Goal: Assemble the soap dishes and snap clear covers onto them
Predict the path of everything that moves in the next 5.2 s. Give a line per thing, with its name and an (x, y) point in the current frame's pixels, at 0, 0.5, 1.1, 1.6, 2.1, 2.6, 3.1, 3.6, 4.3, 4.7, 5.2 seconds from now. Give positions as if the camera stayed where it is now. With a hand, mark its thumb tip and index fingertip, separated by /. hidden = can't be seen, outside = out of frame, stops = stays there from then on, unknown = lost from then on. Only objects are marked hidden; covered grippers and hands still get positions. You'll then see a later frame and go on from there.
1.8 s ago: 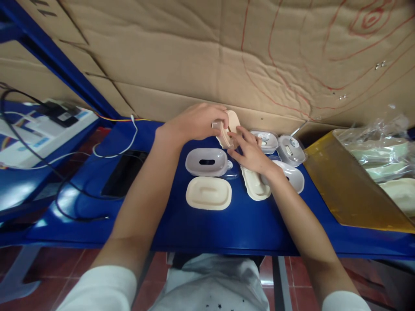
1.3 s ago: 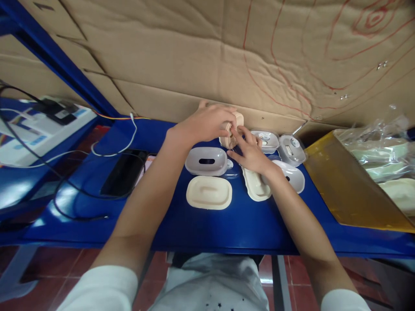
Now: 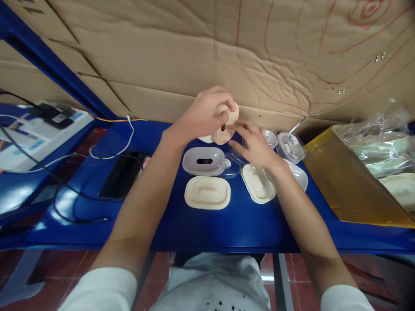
peach soap dish body: (226, 124) (215, 132) (221, 142) (207, 128) stops
gray soap dish body: (268, 139) (255, 141) (251, 144) (252, 142) (252, 143) (252, 140) (250, 137) (251, 135) (246, 129) (238, 132) (233, 136)
clear cover with sticker: (269, 137) (256, 135) (263, 129) (263, 131) (262, 133) (262, 133) hidden hidden hidden (263, 139) (262, 135)
left hand: (227, 113)/(233, 114) (206, 116)/(214, 114) (228, 127)/(232, 126) (239, 146)/(243, 147) (238, 141)/(241, 145) (244, 138)/(245, 140) (246, 141)/(252, 126) (244, 140)/(252, 119) (233, 127)/(242, 124) (224, 137)/(228, 134) (233, 145)/(239, 136)
right hand: (232, 141)/(227, 127) (252, 147)/(254, 126) (259, 127)/(256, 124) (257, 145)/(248, 142) (256, 147)/(246, 138) (249, 147)/(246, 142) (248, 143)/(247, 141) (250, 132)/(252, 136) (261, 145)/(262, 138) (258, 146)/(259, 134) (259, 131)/(258, 133)

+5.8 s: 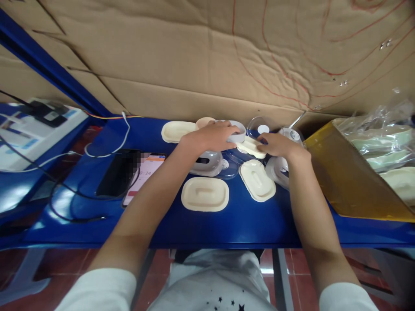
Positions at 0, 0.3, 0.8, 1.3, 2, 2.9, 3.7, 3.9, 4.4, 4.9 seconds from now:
gray soap dish body: (231, 131) (232, 131) (227, 129) (228, 129) (226, 127) hidden (221, 130) stops
clear cover with sticker: (262, 129) (262, 129) (262, 129) (262, 129) (262, 129) (262, 132) (259, 137) stops
gray soap dish body: (204, 162) (204, 162) (204, 162) (204, 162) (204, 162) (204, 162) (201, 161) (201, 160) (200, 162) (201, 193)
left hand: (234, 144)/(241, 133) (234, 144)/(241, 134) (230, 140)/(236, 130) (235, 146)/(242, 132) (235, 146)/(240, 133) (243, 134)/(251, 133) (202, 176)/(207, 148) (198, 177)/(202, 147) (197, 177)/(199, 147) (198, 211)/(196, 179)
right hand: (257, 148)/(256, 143) (255, 147)/(254, 145) (260, 149)/(260, 145) (257, 148)/(255, 145) (262, 146)/(258, 148) (265, 129)/(258, 127) (239, 188)/(229, 187) (235, 193)/(226, 192) (231, 197)/(222, 191) (225, 206)/(218, 194)

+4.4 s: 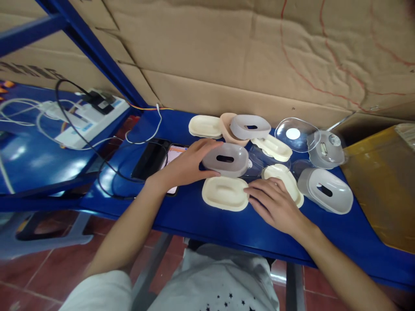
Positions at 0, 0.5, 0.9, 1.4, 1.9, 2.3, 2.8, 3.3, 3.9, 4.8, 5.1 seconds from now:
gray soap dish body: (225, 159) (224, 191) (228, 193) (237, 200) (236, 202) (236, 202) (236, 202) (236, 202) (218, 195) (238, 184) (237, 182)
cream soap dish base: (226, 193) (226, 193) (229, 198) (238, 202) (236, 202) (236, 202) (236, 202) (227, 198) (218, 195) (237, 182) (235, 181)
clear cover with sticker: (248, 165) (248, 165) (248, 165) (248, 165) (244, 165) (243, 165) (242, 188) (247, 185) (247, 186) (243, 183) (240, 182)
left hand: (219, 173)/(224, 144) (217, 208)/(219, 176) (220, 209)/(225, 179) (230, 204)/(234, 174) (233, 174)/(240, 156) (231, 176)/(237, 155) (230, 200)/(241, 177) (226, 235)/(247, 189) (223, 212)/(230, 178) (230, 204)/(245, 170) (230, 200)/(241, 169)
right hand: (252, 200)/(244, 192) (245, 208)/(239, 194) (246, 209)/(241, 199) (256, 204)/(254, 192) (264, 185)/(261, 177) (264, 184)/(261, 171) (250, 210)/(246, 179) (253, 203)/(249, 181) (253, 204)/(251, 185) (253, 206)/(250, 191) (253, 205)/(255, 178)

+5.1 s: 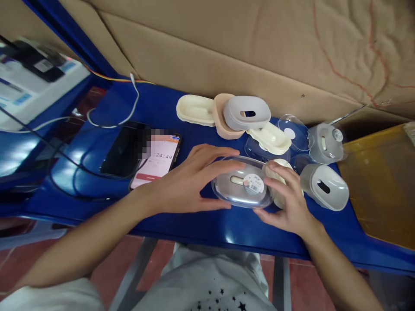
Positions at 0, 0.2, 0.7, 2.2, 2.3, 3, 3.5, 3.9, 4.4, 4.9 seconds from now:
gray soap dish body: (241, 183) (240, 183) (241, 183) (242, 182) (234, 175) (208, 149) stops
clear cover with sticker: (244, 182) (243, 182) (243, 180) (244, 180) (236, 173) (208, 146) stops
cream soap dish base: (281, 181) (281, 181) (281, 181) (289, 189) (287, 189) (272, 187) (263, 194) (253, 205) (244, 199) (245, 197)
left hand: (230, 202)/(247, 168) (228, 203)/(246, 167) (226, 199)/(246, 165) (233, 197)/(252, 171) (227, 189)/(243, 164) (202, 161)/(214, 134) (236, 203)/(253, 200) (242, 220)/(243, 215) (241, 216)/(252, 203) (233, 208)/(254, 187)
right hand: (254, 204)/(261, 178) (252, 202)/(263, 170) (251, 201)/(257, 172) (291, 177)/(287, 163) (287, 178)/(283, 167) (259, 195)/(256, 190) (279, 178)/(271, 170) (268, 177)/(264, 163) (272, 175)/(268, 166) (315, 192)/(330, 163)

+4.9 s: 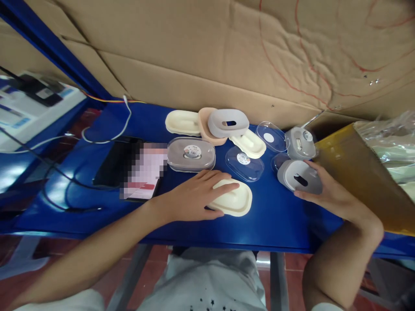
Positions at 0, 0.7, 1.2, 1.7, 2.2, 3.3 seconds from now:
cream soap dish base: (231, 197) (218, 195) (219, 200) (232, 193) stops
gray soap dish body: (301, 178) (239, 185) (240, 189) (232, 192) stops
left hand: (221, 209)/(238, 187) (220, 219)/(236, 165) (221, 219)/(233, 159) (216, 207)/(234, 173) (215, 206)/(235, 176) (220, 207)/(236, 181)
right hand: (295, 189)/(305, 161) (243, 206)/(246, 175) (243, 208)/(240, 180) (236, 210)/(231, 190) (236, 211)/(230, 191) (262, 177)/(262, 158)

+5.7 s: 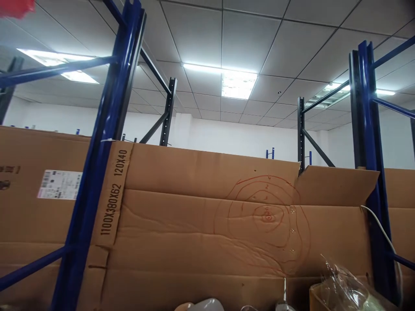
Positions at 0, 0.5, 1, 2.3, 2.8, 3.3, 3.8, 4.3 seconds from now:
clear cover with sticker: (249, 308) (249, 308) (249, 308) (249, 308) (249, 308) outside outside outside

